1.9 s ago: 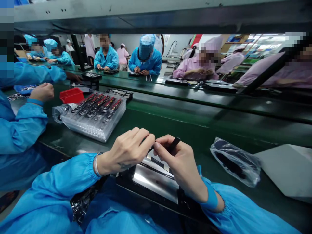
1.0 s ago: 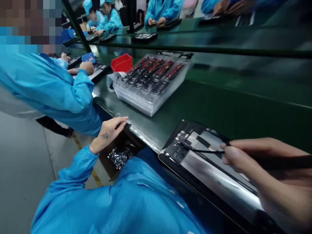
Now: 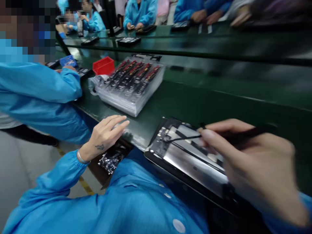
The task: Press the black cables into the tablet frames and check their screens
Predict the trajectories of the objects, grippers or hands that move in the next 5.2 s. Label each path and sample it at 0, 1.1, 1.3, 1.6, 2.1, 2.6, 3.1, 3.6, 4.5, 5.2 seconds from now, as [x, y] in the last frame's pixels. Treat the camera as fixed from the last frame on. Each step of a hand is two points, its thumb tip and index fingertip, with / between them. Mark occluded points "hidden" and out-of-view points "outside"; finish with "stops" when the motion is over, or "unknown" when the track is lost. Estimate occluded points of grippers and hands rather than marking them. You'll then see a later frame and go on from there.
black tweezers: [241, 135] [251, 131] [268, 148] [262, 155] [260, 157] [256, 156] [255, 155] [266, 154] [257, 158] [250, 156]
thin black flex cable: [184, 138] [206, 122] [215, 132] [218, 142] [222, 143] [220, 144] [219, 144] [223, 143] [221, 145] [220, 145]
left hand: [126, 129]/[129, 125] [204, 119]/[208, 120] [190, 127]/[196, 128] [189, 123]/[191, 124] [196, 134]/[200, 134] [197, 140]/[201, 139] [196, 137]/[199, 139] [201, 137]/[206, 140] [191, 137]/[208, 137] [192, 136]/[210, 137]
right hand: [200, 129]/[201, 135] [220, 123]/[218, 131] [235, 137]/[231, 145] [243, 149]/[238, 156] [245, 153]/[237, 157] [240, 151]/[235, 156] [239, 150]/[235, 155] [238, 146]/[239, 155] [240, 152]/[237, 157] [239, 152]/[238, 157]

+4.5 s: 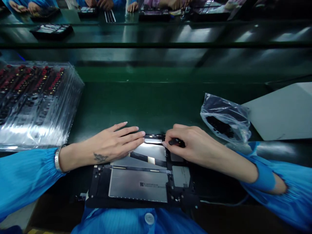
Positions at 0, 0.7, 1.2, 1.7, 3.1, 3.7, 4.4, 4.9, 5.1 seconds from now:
tablet with open back and black screen: [144, 170] [144, 170] [144, 170] [140, 167] [213, 151] [159, 154] [171, 165] [142, 174] [140, 167]
black tweezers: [176, 142] [173, 142] [172, 142] outside [278, 212] [213, 166] [193, 185] [177, 201] [160, 184]
left hand: [130, 149]/[142, 141] [130, 148]/[143, 141] [142, 146]/[156, 140] [144, 135]/[151, 134] [121, 175]/[111, 162] [122, 131]/[116, 150] [127, 142]/[120, 143] [110, 122]/[116, 113] [117, 127]/[117, 129]
right hand: [167, 142]/[167, 147] [166, 142]/[167, 145] [165, 140]/[167, 141] outside/[126, 213] [223, 167]/[225, 146] [182, 151]/[178, 135] unknown

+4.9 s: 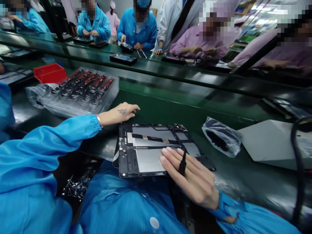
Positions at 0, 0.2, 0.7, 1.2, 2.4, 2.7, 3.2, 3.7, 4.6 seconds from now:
tablet with open back and black screen: [158, 150] [155, 150] [152, 164] stops
black tweezers: [183, 162] [170, 160] [199, 145] [184, 137] [183, 138] [183, 138] [183, 138] [182, 140] [181, 144]
left hand: [136, 116]/[141, 112] [141, 120]/[138, 124] [149, 135]/[147, 137] stops
right hand: [172, 169]/[159, 157] [167, 168]/[154, 158] [185, 139]/[176, 132] [173, 138]/[168, 135] [172, 139]/[168, 136] [172, 139]/[168, 136] [172, 139]/[168, 136] [172, 140]/[168, 137] [173, 145]/[167, 139]

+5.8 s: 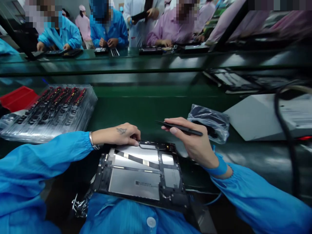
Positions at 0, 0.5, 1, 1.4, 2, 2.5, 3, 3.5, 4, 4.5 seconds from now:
tablet with open back and black screen: [139, 172] [133, 163] [126, 155] [179, 97] [150, 134] [151, 133] [154, 131] [154, 138] [158, 142] [158, 142]
black tweezers: [181, 128] [195, 129] [217, 130] [248, 133] [187, 123] [188, 124] [192, 128] [196, 135] [199, 141] [195, 139]
thin black flex cable: [148, 148] [144, 137] [139, 119] hidden hidden hidden hidden hidden hidden hidden
left hand: [139, 143]/[139, 142] [141, 132]/[133, 134] [137, 116]/[137, 112] [124, 111]/[119, 115] [126, 119]/[122, 132] [127, 120]/[125, 132] [128, 121]/[126, 133] [131, 125]/[129, 133] [132, 128]/[129, 140] [133, 127]/[130, 138]
right hand: [171, 128]/[167, 120] [178, 194]/[161, 189] [152, 163]/[145, 161] [196, 119]/[196, 118] [170, 119]/[171, 115] [170, 120]/[172, 115] [174, 122]/[176, 116] [171, 128]/[172, 123] [178, 138]/[180, 126] [176, 136]/[176, 127]

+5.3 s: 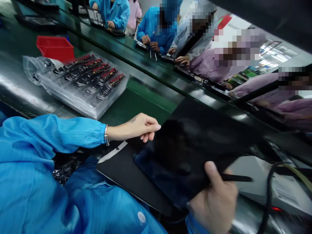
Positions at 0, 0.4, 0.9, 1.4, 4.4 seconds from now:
tablet with open back and black screen: [193, 150] [150, 160] [146, 171] [139, 164] [157, 78]
black tweezers: [234, 177] outside [133, 202] [126, 195] hidden
left hand: [164, 127]/[154, 134] [161, 114]/[156, 131] [140, 120]/[140, 118] [120, 128]/[123, 124] unknown
right hand: [212, 164]/[222, 149] [178, 206]/[166, 182] [141, 186]/[135, 174] [128, 183]/[127, 170] [230, 191]/[225, 180]

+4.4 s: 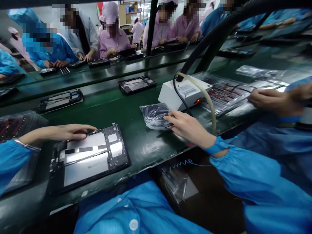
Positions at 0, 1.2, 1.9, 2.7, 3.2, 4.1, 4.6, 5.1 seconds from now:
tablet with open back: hidden [102, 155] [102, 155] [102, 155] [102, 155] [102, 155] [102, 155] [98, 161]
black tweezers: hidden [198, 123] [175, 120] [177, 118] [171, 119] outside [229, 143] [122, 115]
clear plastic bag of black cables: [156, 116] [158, 111] [155, 113] [155, 113] [155, 113] [162, 111] [162, 111] hidden
right hand: [172, 123]/[165, 119] [202, 116]/[177, 117] [168, 120]/[167, 120] [169, 119]/[168, 119] [166, 120]/[164, 119] outside/[305, 160] unknown

